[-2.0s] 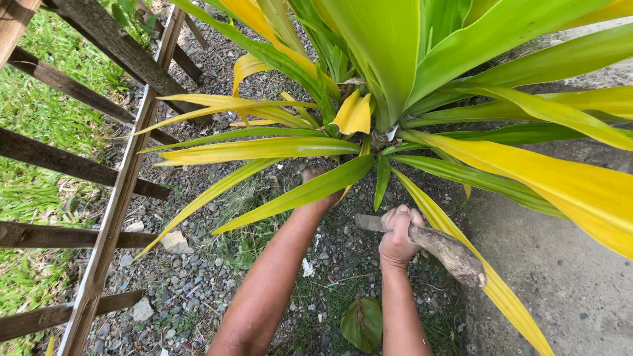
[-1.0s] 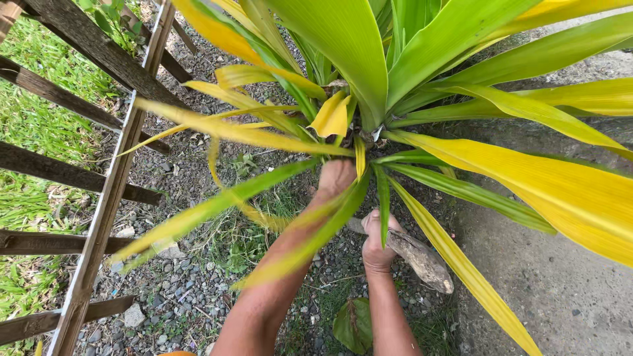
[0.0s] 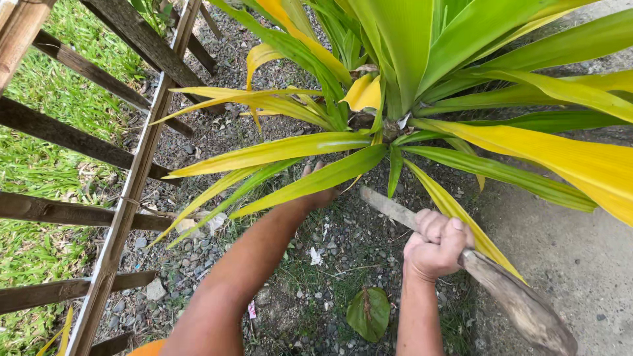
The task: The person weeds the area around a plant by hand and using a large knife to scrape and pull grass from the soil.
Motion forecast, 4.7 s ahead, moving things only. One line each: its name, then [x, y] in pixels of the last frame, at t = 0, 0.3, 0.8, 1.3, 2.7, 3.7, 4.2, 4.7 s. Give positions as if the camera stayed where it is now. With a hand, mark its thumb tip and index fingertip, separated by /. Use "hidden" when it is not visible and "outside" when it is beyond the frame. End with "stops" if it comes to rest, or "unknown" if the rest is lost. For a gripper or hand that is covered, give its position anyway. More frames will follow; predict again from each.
large knife with wooden handle: [457, 251] [423, 237] [399, 257] [443, 224] [539, 269] [469, 261] [459, 256] [462, 270]
left hand: [333, 194]/[336, 174] [301, 202]/[299, 192] [324, 188]/[323, 175] [358, 204]/[357, 201] [368, 251]/[360, 249] [377, 225]/[373, 232] [355, 301]/[355, 285] [353, 293]/[351, 285]
right hand: [454, 224]/[445, 243] [420, 211]/[416, 231] [389, 224]/[389, 244] [441, 203]/[436, 223] [529, 241]/[519, 266] [476, 242]/[465, 254] [449, 234]/[450, 251] [451, 245]/[452, 263]

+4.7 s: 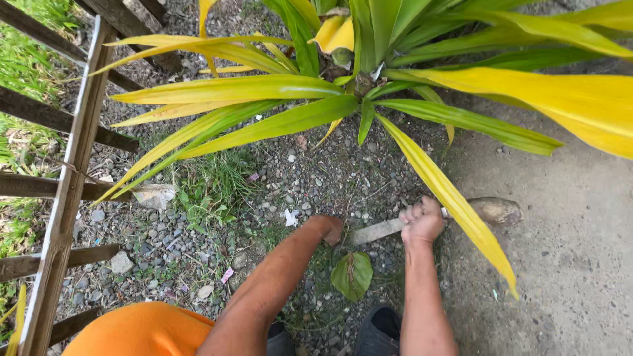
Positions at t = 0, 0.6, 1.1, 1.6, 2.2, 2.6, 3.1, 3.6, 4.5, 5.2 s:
large knife with wooden handle: [435, 217] [429, 230] [416, 199] [410, 196] [412, 193] [386, 210] [381, 215] [426, 198] [372, 220] [389, 203]
left hand: [332, 247]/[331, 240] [332, 242]/[334, 240] [331, 236]/[330, 233] [306, 203]/[306, 199] [288, 219]/[290, 214] [285, 242]/[272, 243] [283, 239]/[276, 238] [280, 239]/[274, 239] [278, 236]/[272, 239] [288, 245]/[282, 246]
right hand: [425, 194]/[426, 210] [436, 211]/[434, 220] [400, 188]/[432, 188] [409, 177]/[409, 191] [406, 173]/[408, 192] [384, 186]/[386, 206] [374, 199]/[375, 214] [417, 178]/[415, 199] [362, 200]/[365, 219] [384, 180]/[383, 204]

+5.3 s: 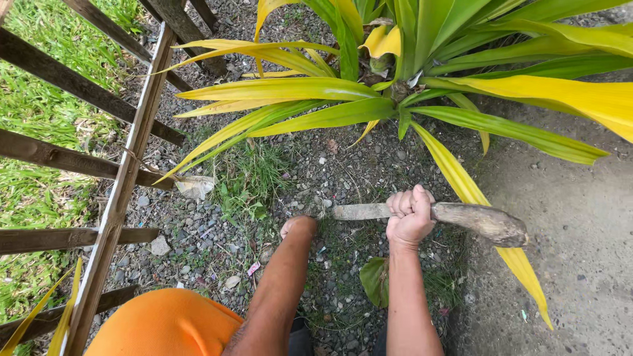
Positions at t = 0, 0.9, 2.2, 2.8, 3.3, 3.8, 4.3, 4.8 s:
large knife with wooden handle: [425, 211] [498, 221] [533, 254] [514, 221] [539, 228] [517, 215] [524, 235] [509, 238]
left hand: [310, 246]/[304, 247] [315, 218]/[312, 216] [408, 229]/[405, 225] [413, 183]/[409, 177] [395, 167]/[393, 165] [427, 177]/[430, 171] [418, 182]/[417, 178] [372, 168]/[370, 158]
right hand: [421, 186]/[418, 209] [510, 201]/[495, 220] [542, 236]/[534, 239] [516, 200]/[508, 209] [541, 208]/[524, 215] [534, 203]/[516, 214] [545, 223]/[528, 231] [513, 220]/[508, 222]

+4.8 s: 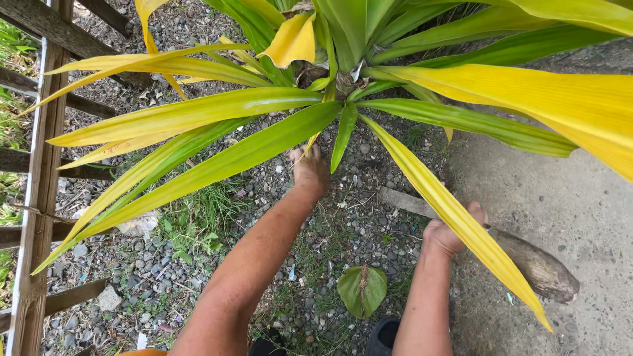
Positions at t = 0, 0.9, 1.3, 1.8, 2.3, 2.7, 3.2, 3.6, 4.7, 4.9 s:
large knife with wooden handle: [475, 229] [460, 234] [465, 237] [417, 243] [385, 245] [391, 242] [401, 246] [384, 244] [289, 205] [287, 207]
large clump of grass and weeds: [200, 216] [200, 216] [200, 216] [200, 216] [200, 216] [200, 216] [200, 216] [179, 229] [219, 184] [205, 183]
left hand: [322, 175]/[319, 163] [324, 195]/[324, 194] [264, 214]/[256, 214] [281, 188]/[280, 181] [279, 151]/[275, 135] [288, 187]/[288, 185] [253, 195]/[255, 195] [214, 209]/[211, 194] [216, 144]/[211, 130] [214, 137]/[212, 128]
right hand: [476, 209]/[471, 212] [460, 207]/[455, 214] [471, 211]/[457, 224] [413, 214]/[408, 241] [384, 216]/[377, 234] [388, 212]/[380, 231] [399, 216]/[394, 233] [378, 214]/[374, 232] [259, 182]/[264, 203] [261, 183]/[267, 203]

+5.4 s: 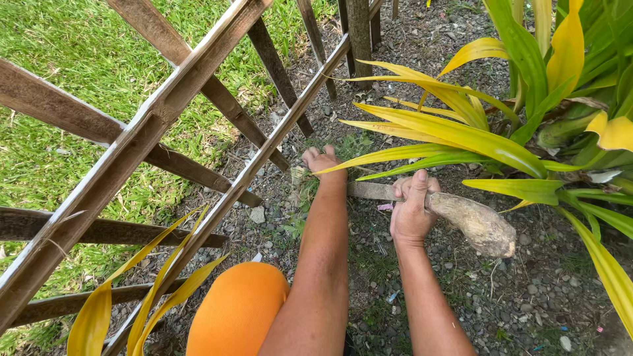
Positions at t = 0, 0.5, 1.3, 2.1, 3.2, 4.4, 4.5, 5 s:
large knife with wooden handle: [428, 201] [370, 194] [384, 201] [402, 202] [419, 210] [416, 216] [381, 207] [374, 212]
large clump of grass and weeds: [309, 183] [255, 196] [246, 176] [260, 160] stops
small tuft of weeds: [354, 148] [354, 148] [354, 148] [354, 148] [354, 148] [309, 164] stops
left hand: [335, 160]/[324, 152] [283, 193]/[290, 169] [295, 172]/[270, 165] [322, 176]/[319, 174] [352, 172]/[352, 170] [313, 185]/[315, 179] stops
right hand: [424, 172]/[417, 190] [362, 173]/[358, 190] [377, 179]/[371, 194] [395, 179]/[388, 195] [419, 190]/[410, 202] [407, 189]/[396, 206] [378, 183]/[372, 197] [367, 194]/[361, 204]

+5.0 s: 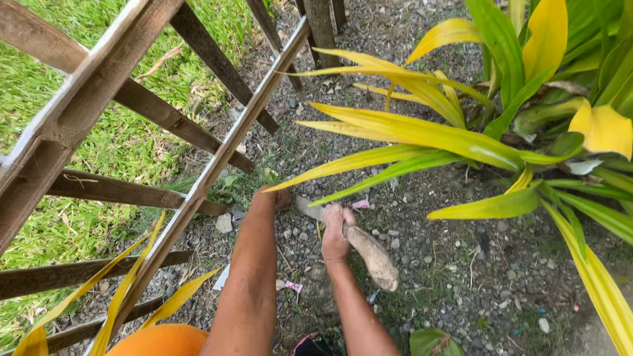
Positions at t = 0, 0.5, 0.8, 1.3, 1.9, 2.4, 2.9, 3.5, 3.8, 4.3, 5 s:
large knife with wooden handle: [346, 228] [431, 236] [383, 224] [391, 230] [421, 226] [394, 221] [408, 219] [382, 221] [410, 216] [399, 220] [414, 203]
large clump of grass and weeds: [210, 188] [210, 188] [210, 188] [210, 188] [191, 197] [186, 201] stops
small tuft of weeds: [269, 180] [272, 188] [266, 166] [229, 194] hidden hidden hidden hidden hidden hidden hidden
left hand: [282, 199]/[285, 192] [271, 183]/[270, 180] [268, 160]/[264, 158] [263, 200]/[259, 198] [219, 186]/[206, 175] [275, 209]/[249, 193] [252, 211]/[252, 209] [262, 208]/[254, 210] [259, 206]/[254, 211] [264, 204]/[259, 207] [291, 171]/[290, 158]
right hand: [336, 210]/[331, 221] [428, 209]/[414, 229] [371, 199]/[361, 210] [383, 206]/[373, 219] [414, 196]/[400, 206] [383, 196]/[376, 208] [400, 194]/[391, 207] [375, 194]/[365, 204] [404, 190]/[391, 203] [392, 193]/[380, 204] [402, 174]/[388, 187]

